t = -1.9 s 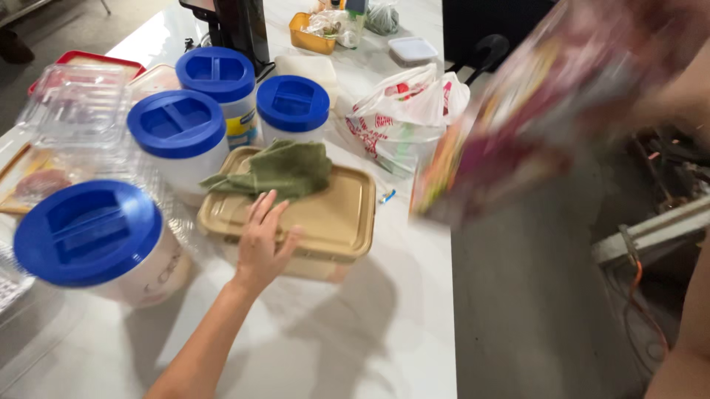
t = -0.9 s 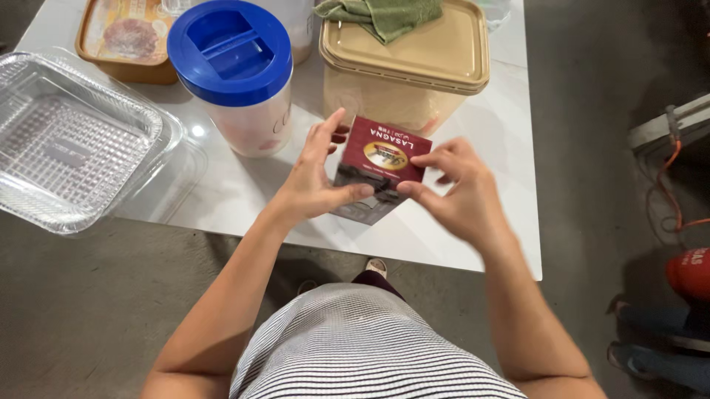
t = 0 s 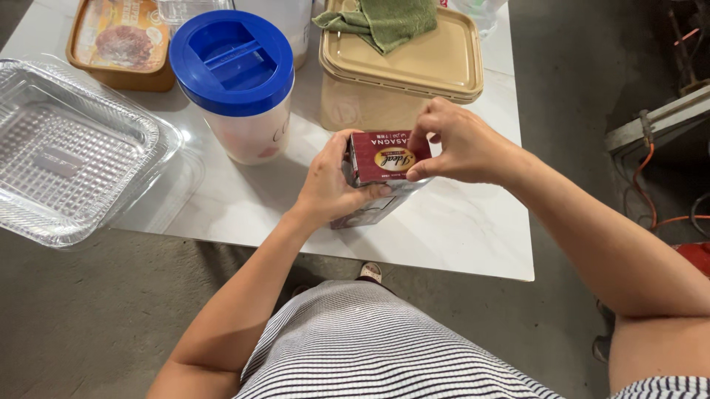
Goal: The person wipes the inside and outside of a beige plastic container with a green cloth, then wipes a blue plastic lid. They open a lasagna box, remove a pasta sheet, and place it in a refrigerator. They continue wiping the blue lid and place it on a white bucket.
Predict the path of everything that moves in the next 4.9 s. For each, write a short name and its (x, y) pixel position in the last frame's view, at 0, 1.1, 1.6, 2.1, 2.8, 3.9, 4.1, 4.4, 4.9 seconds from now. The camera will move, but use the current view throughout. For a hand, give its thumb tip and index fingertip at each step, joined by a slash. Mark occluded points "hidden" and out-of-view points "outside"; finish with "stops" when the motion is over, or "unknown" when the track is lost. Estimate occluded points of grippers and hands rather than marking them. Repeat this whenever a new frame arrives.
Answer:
maroon lasagna box: (383, 175) (385, 183) (384, 182) (382, 172) (402, 196) (400, 192) (403, 191) (398, 185) (404, 168)
left hand: (389, 193)/(361, 135) (386, 201)/(359, 143) (385, 197)/(357, 141) (374, 188)/(356, 133) (391, 221)/(376, 165) (389, 214)/(372, 157) (386, 220)/(373, 159) (380, 185)/(353, 114) (385, 151)/(384, 115)
right hand: (412, 180)/(416, 148) (368, 155)/(368, 145) (372, 156)/(377, 143) (384, 222)/(380, 207) (430, 149)/(405, 137) (426, 167)/(408, 147) (417, 119)/(415, 110) (406, 115)/(416, 106) (398, 183)/(415, 139)

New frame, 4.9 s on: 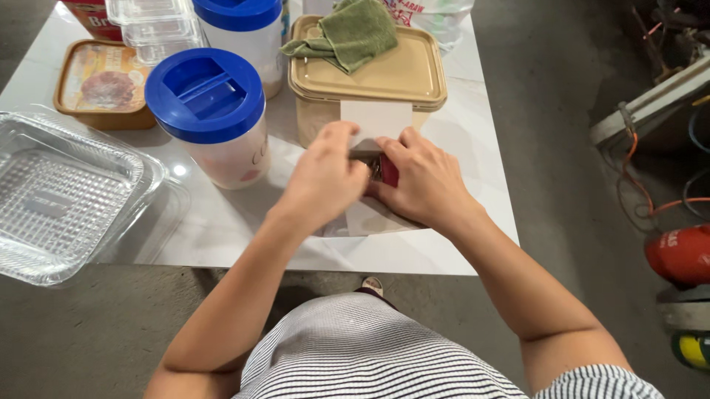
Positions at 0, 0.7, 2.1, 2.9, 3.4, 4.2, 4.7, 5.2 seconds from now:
maroon lasagna box: (377, 177) (380, 196) (397, 217) (455, 204) (483, 180) (535, 149) (525, 153) (535, 123)
plastic-wrapped pack of lasagna sheets: hidden (378, 195) (438, 183) (526, 169) (553, 126) (562, 130) (568, 133) (549, 97)
small torn cardboard scrap: hidden hidden (322, 208) (322, 208) (322, 208) (322, 208) (322, 208) (373, 205)
left hand: (357, 163)/(353, 130) (338, 212)/(336, 178) (365, 257)/(353, 217) (431, 216)/(418, 195) (456, 210)/(431, 180) (507, 183)/(494, 150) (498, 183)/(480, 149) (354, 212)/(348, 203)
right hand: (373, 192)/(385, 149) (419, 190)/(420, 172) (430, 198)/(424, 179) (549, 147)/(549, 147) (572, 98)/(572, 98) (686, 95)/(695, 88) (522, 183)/(517, 169) (530, 149)/(530, 138)

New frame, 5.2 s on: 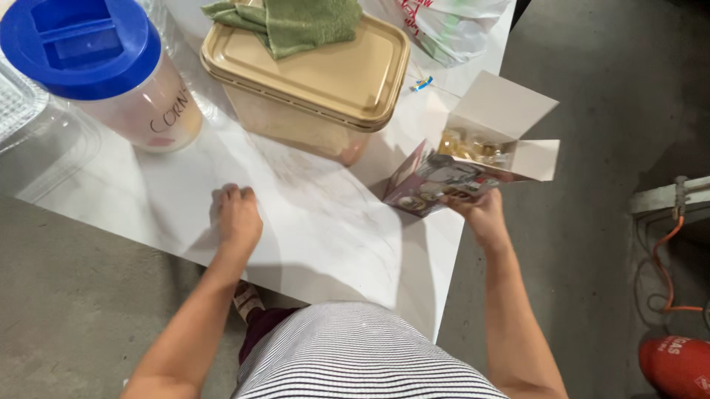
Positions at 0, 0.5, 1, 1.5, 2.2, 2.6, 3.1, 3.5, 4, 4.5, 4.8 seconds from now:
maroon lasagna box: (457, 172) (536, 78) stops
plastic-wrapped pack of lasagna sheets: (472, 147) (560, 50) stops
small torn cardboard scrap: (290, 204) (344, 216) (237, 209) (186, 131) hidden hidden hidden hidden hidden hidden hidden
left hand: (248, 208)/(247, 196) (333, 214)/(331, 212) (198, 223)/(199, 216) outside outside outside unknown
right hand: (445, 199)/(450, 186) (348, 237)/(350, 215) (206, 208)/(203, 220) (163, 148)/(163, 145) outside outside unknown

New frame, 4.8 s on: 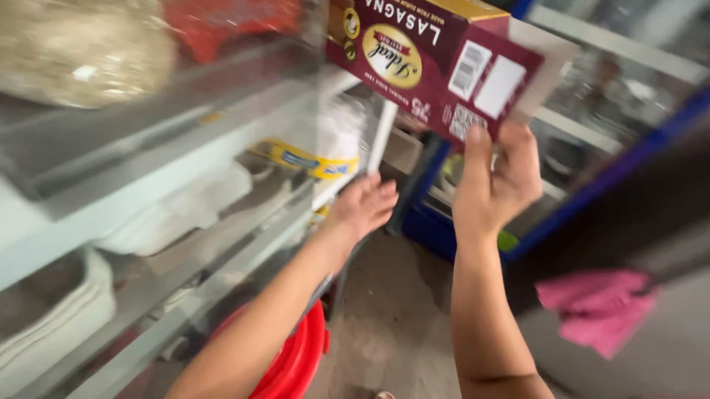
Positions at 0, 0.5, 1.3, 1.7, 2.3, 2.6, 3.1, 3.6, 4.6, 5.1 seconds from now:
maroon lasagna box: (416, 55) outside hidden hidden hidden hidden hidden hidden hidden hidden
left hand: (378, 191)/(380, 181) (404, 325)/(449, 320) unknown
right hand: (476, 132)/(482, 137) outside unknown

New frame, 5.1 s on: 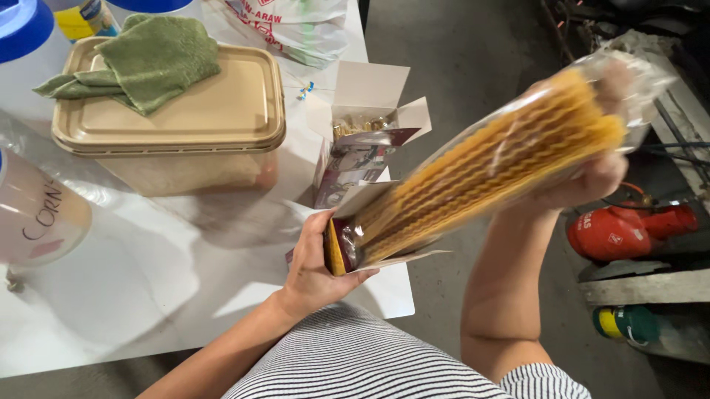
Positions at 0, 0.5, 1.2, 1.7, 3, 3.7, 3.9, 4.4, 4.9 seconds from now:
maroon lasagna box: (355, 238) (347, 239) (377, 227) (373, 193) (355, 77) stops
plastic-wrapped pack of lasagna sheets: (494, 166) (379, 230) (381, 216) (378, 186) hidden hidden hidden hidden hidden
green cloth: (150, 61) (150, 61) (150, 61) (150, 61) (150, 61) (155, 69) (240, 78) (190, 244) (111, 300)
blue-lidded cornstarch canister: (31, 208) (31, 208) (31, 208) (31, 208) (31, 208) (31, 208) outside (116, 247) (131, 245)
left hand: (374, 272)/(333, 206) (370, 274)/(321, 212) (335, 260)/(318, 214) (341, 228)/(304, 162) (270, 251)/(262, 248) outside outside outside outside
right hand: (606, 157)/(604, 72) (394, 256)/(381, 213) (387, 249)/(383, 210) (390, 231)/(384, 214) (304, 120)/(308, 119) (207, 47)/(184, 15) (277, 23)/(269, 5) (211, 206)/(203, 193) (53, 210)/(62, 205)

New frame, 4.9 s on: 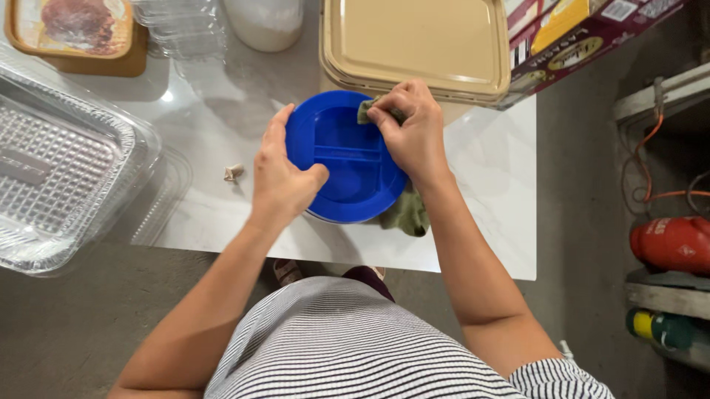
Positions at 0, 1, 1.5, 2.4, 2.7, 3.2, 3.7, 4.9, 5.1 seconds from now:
green cloth: (404, 205) (409, 184) (392, 175) (400, 168) (390, 170) (466, 167) (390, 189) (394, 213) (409, 221)
blue-lidded cornstarch canister: (346, 157) (310, 156) (322, 165) (330, 163) (331, 160) (375, 160) (372, 172) (363, 169) (366, 170)
left hand: (318, 164)/(288, 104) (290, 135)/(243, 103) (293, 145)/(282, 117) (295, 144)/(280, 112) (296, 146)/(280, 110) (307, 178)/(252, 157) (344, 130)/(333, 110) (338, 123)/(328, 101) (338, 123)/(328, 101)
right hand: (376, 117)/(382, 113) (416, 140)/(415, 134) (333, 110)/(329, 108) (371, 132)/(369, 125) (338, 90)/(338, 86) (503, 115)/(502, 111) (364, 242)/(362, 203) (394, 218)/(388, 201) (452, 195)/(445, 180)

